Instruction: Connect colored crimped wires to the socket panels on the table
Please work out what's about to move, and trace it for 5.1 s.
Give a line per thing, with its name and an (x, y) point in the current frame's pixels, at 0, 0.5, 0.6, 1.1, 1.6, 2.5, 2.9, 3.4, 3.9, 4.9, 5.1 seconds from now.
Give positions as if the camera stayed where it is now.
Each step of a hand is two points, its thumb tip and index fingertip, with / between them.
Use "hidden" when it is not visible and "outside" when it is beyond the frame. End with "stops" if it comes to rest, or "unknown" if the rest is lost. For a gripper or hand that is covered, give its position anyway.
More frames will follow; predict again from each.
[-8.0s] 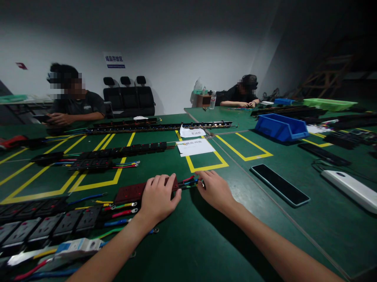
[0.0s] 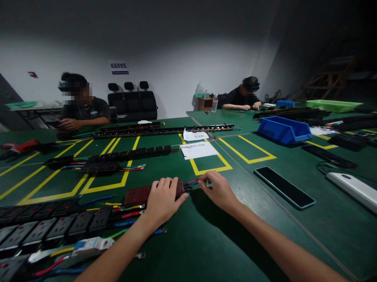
right hand: (201, 180)/(201, 184) (201, 181)/(203, 186) (202, 179)/(204, 185) (207, 179)/(203, 177) (208, 182)/(202, 181) (209, 181)/(203, 180) (209, 179)/(208, 179) (205, 175)/(205, 182) (208, 173)/(210, 184) (207, 179)/(203, 178) (208, 181)/(207, 184)

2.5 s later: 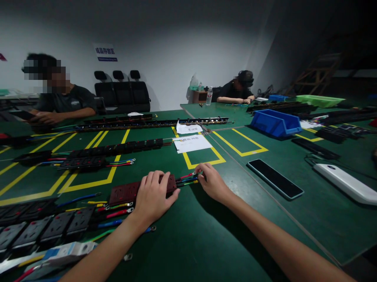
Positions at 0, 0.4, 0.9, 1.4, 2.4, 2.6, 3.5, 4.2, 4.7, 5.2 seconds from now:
right hand: (201, 175)/(195, 174) (202, 173)/(201, 174) (197, 170)/(198, 177) (201, 167)/(202, 179) (199, 174)/(196, 172) (200, 175)/(200, 179) (197, 172)/(198, 173) (200, 175)/(194, 173) (197, 180)/(190, 176) (199, 177)/(195, 174)

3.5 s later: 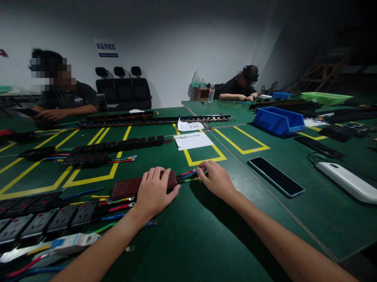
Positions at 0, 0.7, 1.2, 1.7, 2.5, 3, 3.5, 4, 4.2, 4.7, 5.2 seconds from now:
right hand: (198, 169)/(198, 170) (201, 172)/(195, 169) (197, 176)/(190, 173) (200, 173)/(196, 171) (200, 171)/(195, 170) (201, 171)/(197, 169) (202, 171)/(197, 169) (203, 179)/(199, 178) (200, 181)/(199, 178) (197, 178)/(201, 179) (198, 180)/(199, 173)

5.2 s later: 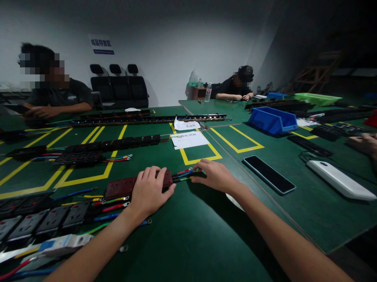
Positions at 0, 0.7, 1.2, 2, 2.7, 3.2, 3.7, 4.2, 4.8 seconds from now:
right hand: (193, 179)/(194, 173) (194, 174)/(194, 176) (191, 178)/(195, 177) (189, 172)/(196, 176) (189, 172)/(196, 178) (194, 173)/(194, 175) stops

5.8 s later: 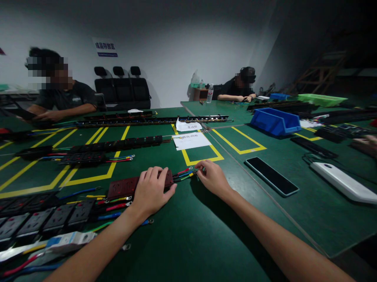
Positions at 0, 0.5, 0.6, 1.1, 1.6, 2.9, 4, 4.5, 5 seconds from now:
right hand: (199, 171)/(195, 170) (193, 170)/(196, 173) (194, 170)/(196, 172) (194, 168)/(197, 173) (195, 167)/(198, 175) (196, 171)/(192, 170) (199, 176)/(188, 166) (198, 175)/(190, 167) (201, 170)/(194, 172)

